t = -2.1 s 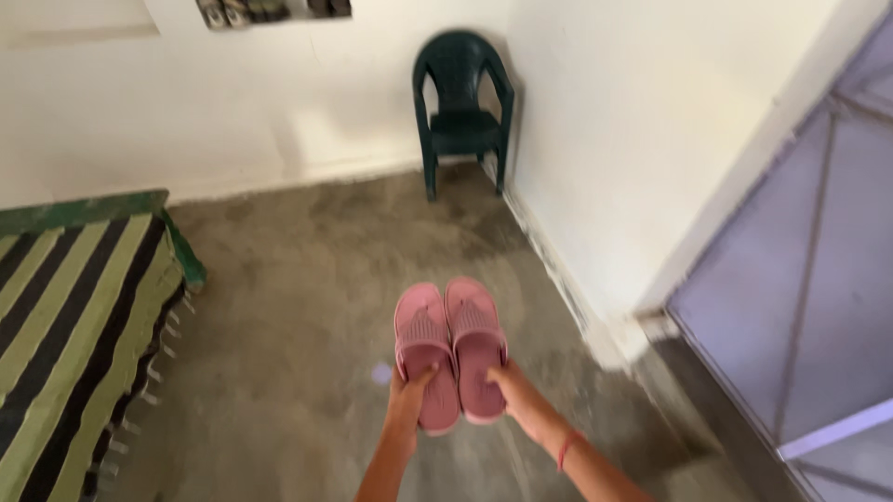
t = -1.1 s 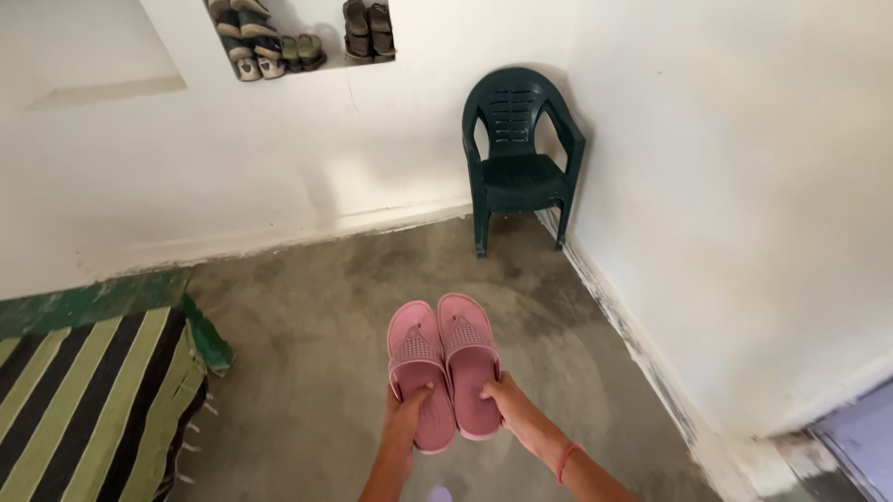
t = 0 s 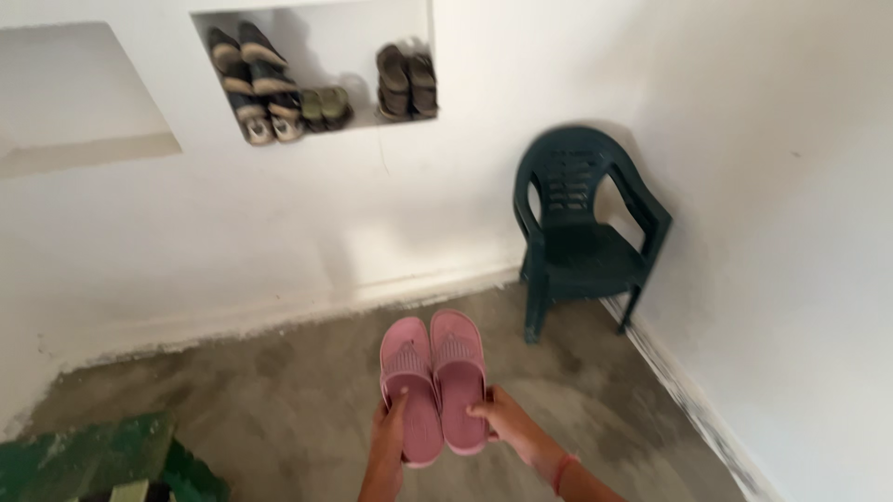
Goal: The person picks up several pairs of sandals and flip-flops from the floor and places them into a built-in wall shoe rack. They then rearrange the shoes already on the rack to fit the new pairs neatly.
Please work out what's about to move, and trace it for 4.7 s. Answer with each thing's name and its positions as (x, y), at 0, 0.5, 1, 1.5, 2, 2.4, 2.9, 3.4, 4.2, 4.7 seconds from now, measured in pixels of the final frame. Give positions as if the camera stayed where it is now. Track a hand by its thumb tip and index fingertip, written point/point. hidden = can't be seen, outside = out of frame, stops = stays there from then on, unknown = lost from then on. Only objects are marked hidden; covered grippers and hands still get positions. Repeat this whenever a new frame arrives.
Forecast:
pink flip-flop: (410, 389) (368, 328) (334, 260) (327, 204) (316, 129) (300, 103) (297, 109) (301, 103) (303, 104) (300, 97)
pink flip-flop: (459, 381) (402, 301) (361, 226) (347, 174) (334, 110) (322, 84) stops
left hand: (401, 394)/(404, 394) (355, 327)/(363, 349) (323, 261)/(327, 276) (314, 205)/(319, 217) (304, 130)/(308, 140) (288, 104)/(293, 113) (287, 110)/(280, 107) (293, 104)/(292, 97) (292, 104)/(287, 93) (298, 100)/(285, 83)
right hand: (470, 403)/(475, 400) (420, 310)/(428, 328) (379, 237)/(386, 231) (364, 186)/(368, 183) (350, 124)/(354, 125) (336, 98)/(340, 95) (329, 103)/(334, 95) (335, 99)/(329, 86) (332, 90)/(331, 81) (327, 98)/(336, 86)

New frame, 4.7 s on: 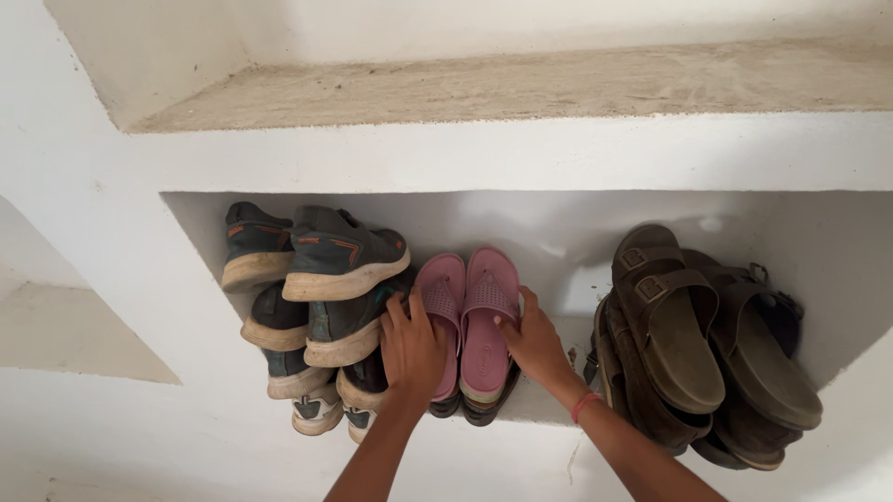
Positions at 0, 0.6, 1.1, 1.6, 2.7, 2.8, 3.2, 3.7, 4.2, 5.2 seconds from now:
left hand: (433, 324)/(412, 287) (447, 344)/(412, 338) (448, 340)/(414, 337) (430, 325)/(413, 296) (493, 325)/(477, 294) (530, 323)/(520, 292) (645, 335)/(614, 305) (668, 343)/(600, 336) (675, 356)/(606, 337) (669, 351)/(611, 340)
right hand: (499, 318)/(523, 285) (487, 346)/(511, 338) (488, 339)/(514, 318) (499, 332)/(520, 297) (533, 322)/(561, 290) (558, 315)/(582, 285) (740, 300)/(769, 284) (794, 366)/(832, 405) (780, 371)/(775, 390) (792, 376)/(778, 391)

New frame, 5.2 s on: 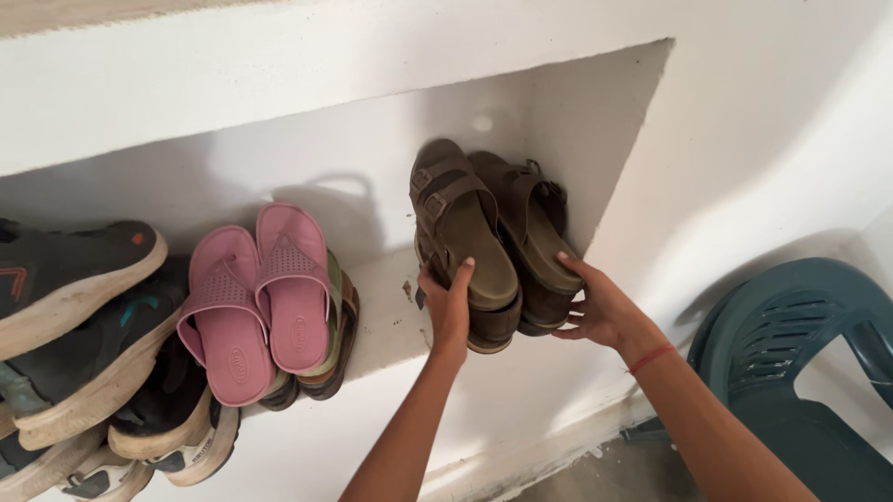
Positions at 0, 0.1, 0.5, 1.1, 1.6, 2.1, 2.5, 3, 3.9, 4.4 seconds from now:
stack of brown buckled sandals: (495, 244) (494, 245) (495, 234) (489, 234) (488, 247) (487, 248) (485, 250) (437, 239) stops
dark sneaker with orange accents: (67, 283) (67, 283) (67, 283) (67, 283) (67, 283) (67, 283) (67, 283) (67, 283) outside outside
left hand: (471, 265)/(427, 268) (472, 267)/(424, 264) (469, 261)/(422, 253) (466, 263)/(418, 253) (464, 257)/(423, 266) (472, 256)/(429, 245) (412, 250)/(385, 236) (148, 271)/(103, 245) outside outside
right hand: (563, 257)/(560, 271) (558, 259)/(557, 271) (559, 256)/(552, 268) (552, 257)/(546, 270) (557, 252)/(556, 263) (504, 265)/(552, 242) (464, 255)/(483, 220) (181, 284)/(165, 241) outside outside

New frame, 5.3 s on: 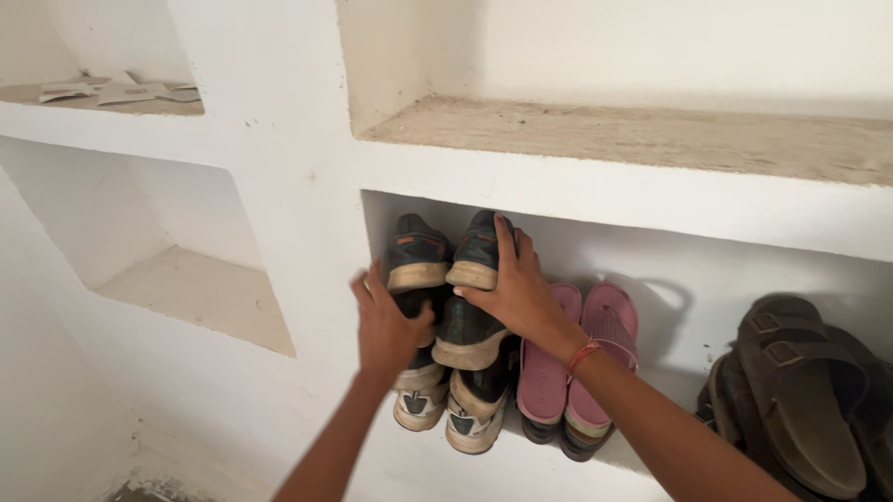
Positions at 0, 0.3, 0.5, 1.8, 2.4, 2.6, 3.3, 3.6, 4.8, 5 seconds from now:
dark sneaker with orange accents: (417, 254) (417, 254) (417, 254) (410, 251) (418, 232) (418, 232) (424, 243) (418, 249) (408, 241) (408, 241)
black sneaker with tan sole: (419, 310) (422, 308) (419, 308) (420, 307) (426, 293) (427, 295) (419, 310) (414, 312) (409, 300) (409, 301)
left hand: (429, 305)/(375, 256) (426, 315)/(380, 277) (420, 321)/(377, 277) (428, 315)/(381, 295) (426, 300)/(389, 275) (429, 306)/(412, 277) (442, 333)/(383, 301) (441, 330)/(383, 311) (427, 391)/(396, 338) (428, 383)/(396, 327)
right hand: (457, 292)/(504, 214) (452, 289)/(490, 213) (449, 291)/(486, 211) (410, 296)/(413, 208) (408, 271)/(421, 183) (410, 269)/(419, 185) (428, 287)/(421, 214) (428, 288)/(411, 239) (416, 331)/(418, 277) (419, 333)/(409, 282)

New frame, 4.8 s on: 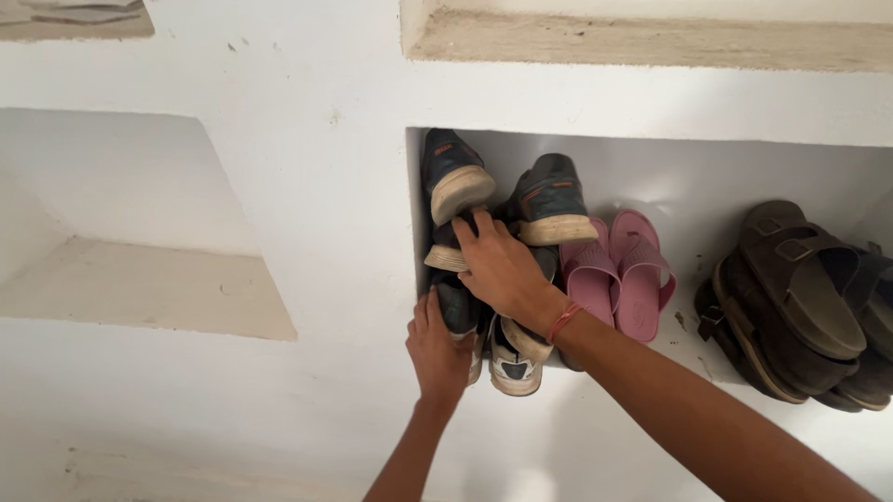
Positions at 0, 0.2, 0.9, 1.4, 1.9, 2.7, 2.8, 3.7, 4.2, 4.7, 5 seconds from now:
pink flip-flop: (587, 276) (587, 276) (587, 276) (587, 276) (587, 276) (587, 276) (587, 276) (594, 274) (675, 268) (678, 291) (686, 309)
pink flip-flop: (638, 275) (638, 275) (638, 275) (638, 275) (638, 275) (638, 275) (638, 275) (668, 281) (732, 302) (721, 334) (752, 342)
dark sneaker with orange accents: (550, 201) (550, 201) (550, 201) (550, 201) (553, 196) (523, 196) (524, 208) stops
black sneaker with tan sole: (451, 245) (451, 247) (448, 243) (447, 252) (455, 266) stops
left hand: (474, 335)/(434, 287) (476, 327)/(434, 277) (469, 331)/(450, 284) (467, 325)/(445, 283) (545, 306)/(515, 276) (547, 306)/(518, 281) (576, 319)/(560, 300) (575, 279)/(565, 245) (647, 263)/(640, 239) (648, 282)/(650, 254) (660, 297)/(660, 284)
right hand: (465, 277)/(461, 220) (467, 279)/(449, 227) (463, 278)/(440, 227) (474, 287)/(441, 235) (559, 233)/(561, 183) (515, 256)/(518, 205) (524, 263)/(538, 211) (694, 284)/(682, 257) (730, 301)/(720, 290) (701, 325)/(697, 318) (722, 302)/(721, 276)

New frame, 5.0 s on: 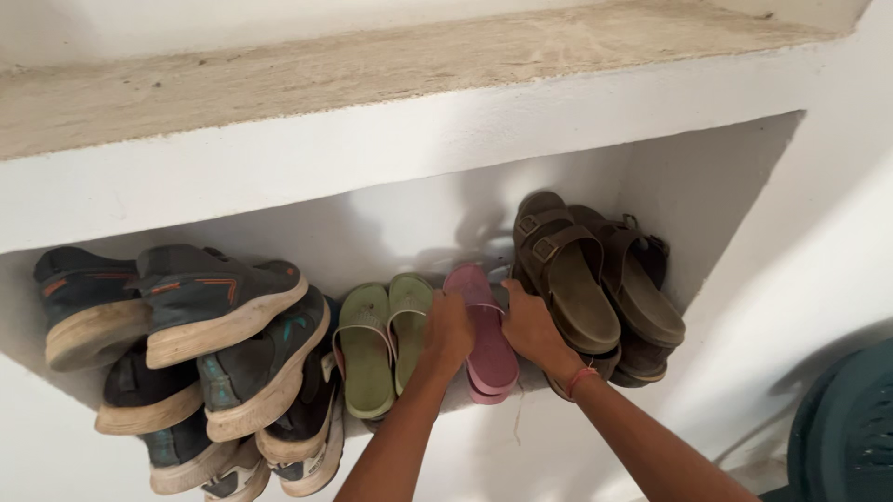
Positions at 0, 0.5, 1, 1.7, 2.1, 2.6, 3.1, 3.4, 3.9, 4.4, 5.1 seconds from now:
pink flip-flop: (481, 323) (480, 323) (484, 306) (466, 316) (498, 342) (525, 388) (504, 357) (500, 345) (500, 338) (499, 330) (503, 339)
pink flip-flop: (488, 376) (488, 376) (488, 376) (488, 376) (488, 376) (491, 336) (480, 313) (479, 308) stops
left hand: (460, 315)/(459, 301) (464, 321)/(460, 291) (477, 319)/(466, 292) (448, 282)/(461, 272) (477, 296)/(500, 283) (490, 312)/(500, 297) (478, 321)/(482, 311) (478, 315)/(479, 309) (489, 312)/(488, 299) (487, 305)/(489, 301) (490, 307)/(484, 306)
right hand: (509, 308)/(506, 279) (503, 316)/(497, 294) (508, 303)/(509, 285) (511, 347)/(499, 279) (519, 385)/(531, 308) (532, 435)/(553, 351) (495, 396)/(528, 334) (487, 387)/(520, 331) (483, 378)/(515, 326) (476, 373)/(511, 322) (491, 400)/(504, 337)

